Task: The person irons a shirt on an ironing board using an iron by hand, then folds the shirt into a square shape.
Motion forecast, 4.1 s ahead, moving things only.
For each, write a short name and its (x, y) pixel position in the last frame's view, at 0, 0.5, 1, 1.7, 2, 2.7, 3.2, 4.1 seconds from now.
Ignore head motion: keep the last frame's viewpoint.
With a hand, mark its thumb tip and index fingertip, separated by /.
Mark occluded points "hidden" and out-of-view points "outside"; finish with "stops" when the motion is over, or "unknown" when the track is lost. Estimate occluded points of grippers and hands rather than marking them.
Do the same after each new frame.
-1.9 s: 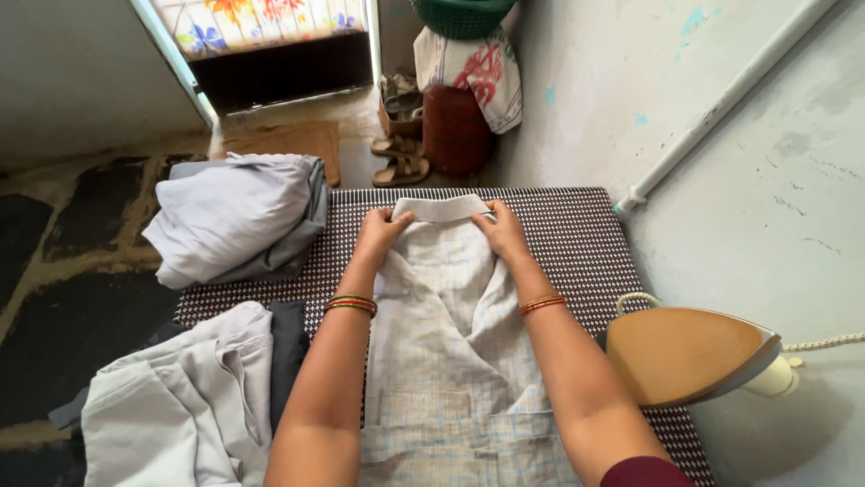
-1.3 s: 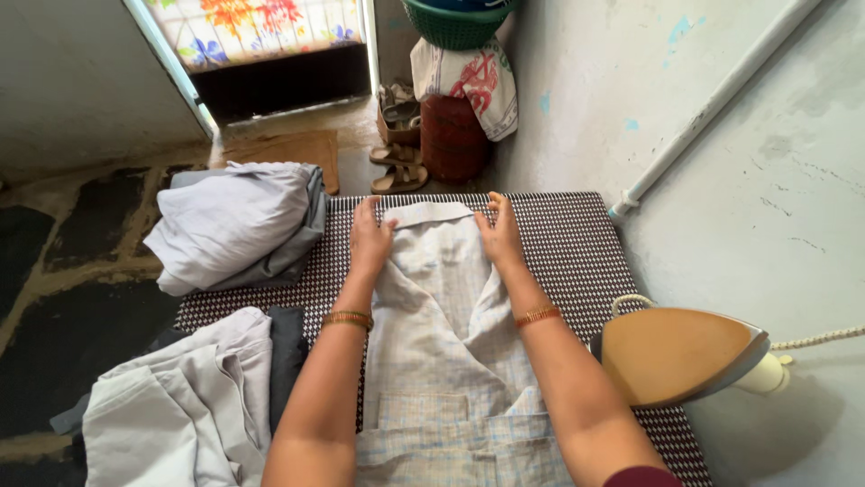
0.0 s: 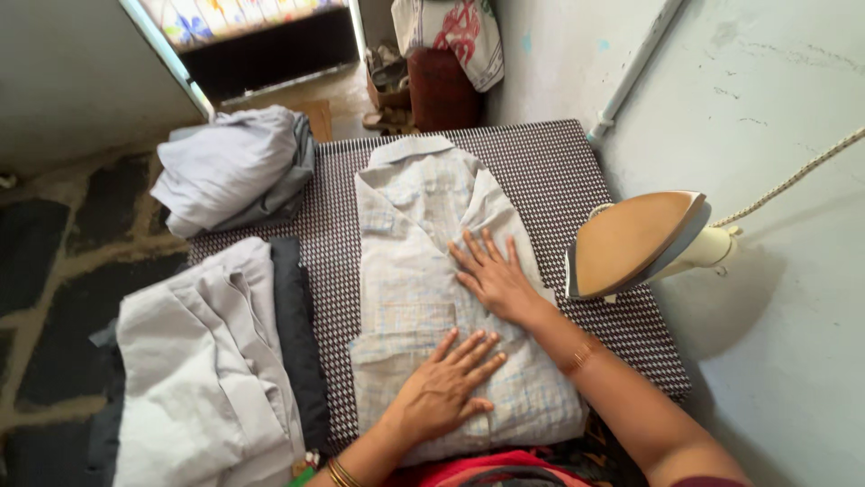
cream electric iron: (646, 246) (646, 246) (646, 246) (662, 248) (581, 315) (463, 353) (457, 332) (462, 281)
left hand: (497, 409)/(503, 353) (495, 410)/(501, 357) (498, 404)/(506, 354) (484, 428)/(482, 381) (481, 470)/(490, 415) (467, 465)/(494, 449) (483, 450)/(493, 409) (486, 442)/(486, 388)
right hand: (462, 278)/(454, 244) (417, 263)/(408, 226) (536, 277)/(523, 267) (689, 264)/(694, 245) (629, 291)/(635, 289) (470, 335)/(480, 315) (470, 327)/(428, 291) (483, 261)/(445, 226)

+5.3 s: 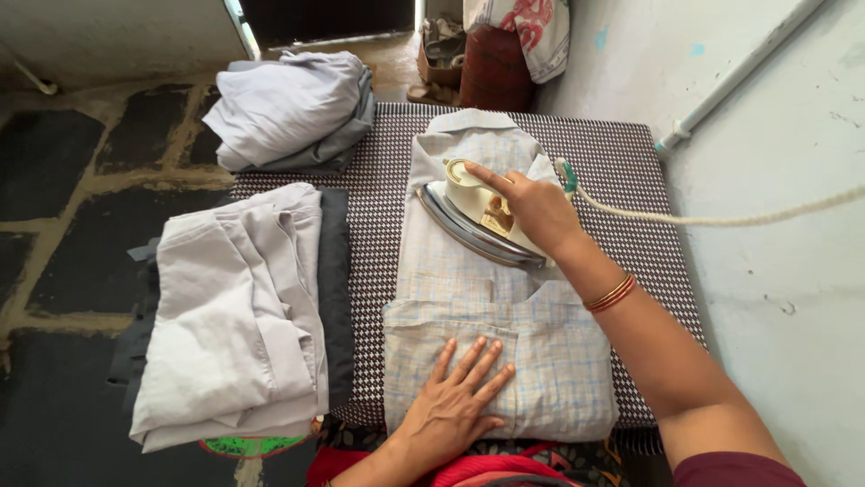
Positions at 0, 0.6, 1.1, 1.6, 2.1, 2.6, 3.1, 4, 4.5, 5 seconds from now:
cream electric iron: (484, 216) (472, 222) (475, 223) (501, 220) (515, 213) (517, 211) (534, 209) (574, 198) (561, 167) (496, 145)
left hand: (500, 425)/(510, 366) (502, 425)/(510, 365) (501, 427)/(512, 366) (500, 426)/(510, 368) (500, 429)/(511, 369) (499, 429)/(510, 370) (500, 424)/(511, 368) (500, 426)/(509, 369) (497, 426)/(506, 366) (491, 396)/(501, 369)
right hand: (506, 198)/(471, 161) (492, 192)/(449, 168) (491, 198)/(449, 177) (518, 204)/(485, 170) (539, 200)/(511, 154) (538, 193)/(515, 148) (564, 191)/(541, 148) (608, 181)/(583, 139) (595, 149)/(583, 103) (515, 125)/(487, 93)

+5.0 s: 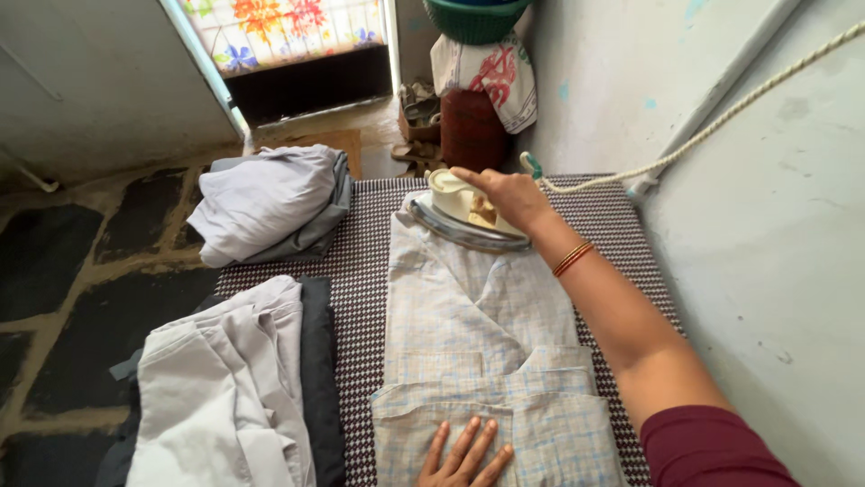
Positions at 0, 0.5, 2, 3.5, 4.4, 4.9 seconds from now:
cream electric iron: (469, 214) (467, 218) (473, 216) (501, 332) (475, 292) (459, 268)
left hand: (498, 476)/(505, 444) (499, 477)/(508, 445) (506, 479)/(512, 446) outside/(512, 449) stops
right hand: (485, 192)/(452, 169) (480, 198)/(450, 176) (484, 198)/(460, 171) (518, 326)/(511, 289) (510, 282)/(502, 263) (488, 261)/(494, 246)

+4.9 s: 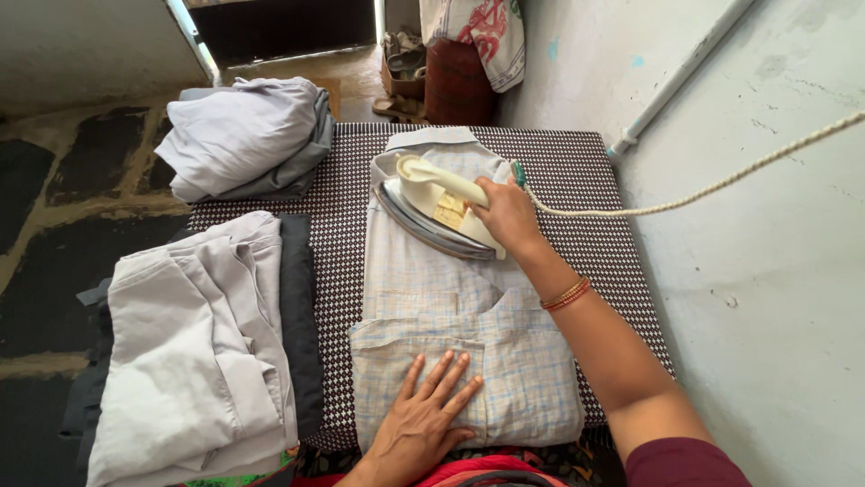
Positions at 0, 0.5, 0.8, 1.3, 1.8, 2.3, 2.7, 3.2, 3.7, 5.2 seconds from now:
cream electric iron: (438, 211) (422, 196) (412, 189) (495, 257) (506, 261) (497, 184) (508, 176) (585, 203) (669, 228) (670, 234)
left hand: (473, 436)/(479, 377) (473, 436)/(477, 376) (472, 434)/(477, 376) (468, 434)/(473, 376) (467, 439)/(473, 378) (472, 436)/(475, 376) (471, 435)/(474, 375) (471, 436)/(478, 378) (475, 441)/(482, 385) (349, 421)/(413, 367)
right hand: (467, 205)/(473, 190) (454, 192)/(458, 174) (440, 179)/(442, 161) (527, 244)/(538, 229) (534, 250)/(503, 211) (518, 170)/(499, 131) (540, 165)/(517, 124) (615, 205)/(615, 183) (648, 249)/(676, 226) (566, 433)/(538, 381)

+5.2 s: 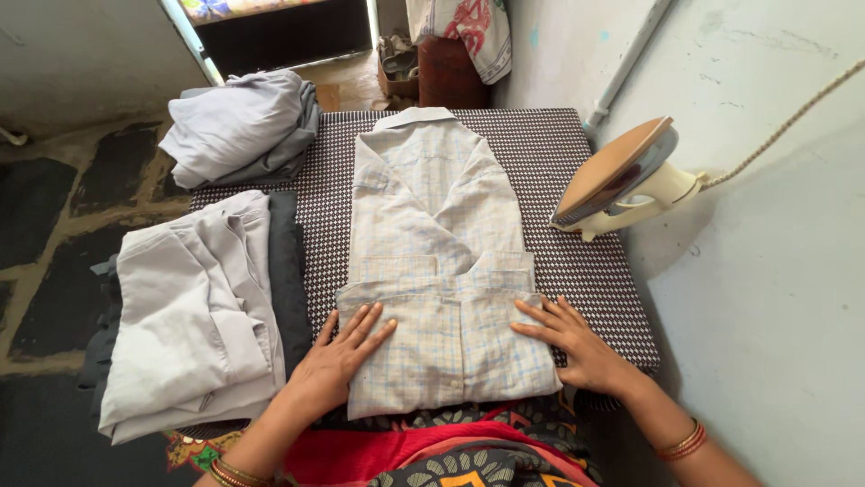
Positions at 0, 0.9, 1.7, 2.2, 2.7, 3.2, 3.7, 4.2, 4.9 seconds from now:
light checked shirt: (441, 265) (442, 260) (441, 259) (442, 238) (436, 213) (430, 199) (442, 247) (444, 255) (440, 256)
left hand: (337, 372)/(394, 321) (356, 346)/(373, 324) (357, 330)/(367, 312) (359, 295)/(361, 281) (338, 236)/(343, 230) (373, 228)/(343, 202) (373, 280)/(360, 254) (369, 276)/(344, 264) (384, 230)/(379, 224)
right hand: (541, 376)/(512, 328) (531, 377)/(507, 323) (544, 361)/(509, 334) (533, 306)/(519, 290) (528, 240)/(522, 232) (492, 245)/(517, 193) (516, 269)/(514, 239) (519, 258)/(525, 251) (478, 230)/(479, 218)

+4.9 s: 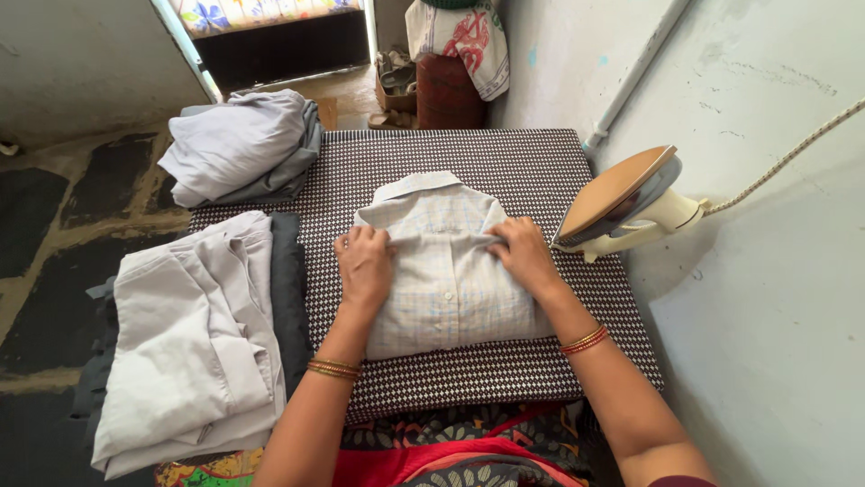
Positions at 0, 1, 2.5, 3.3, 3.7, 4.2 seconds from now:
light checked shirt: (446, 273) (440, 270) (457, 304) (432, 273) (442, 268) (455, 311)
left hand: (392, 249)/(386, 242) (399, 283)/(391, 253) (360, 303)/(355, 291) (366, 276)/(358, 245) (372, 289)/(363, 223) (354, 298)/(336, 274)
right hand: (486, 250)/(487, 237) (503, 283)/(507, 250) (565, 279)/(566, 265) (513, 260)/(521, 207) (531, 258)/(527, 197) (554, 280)/(559, 257)

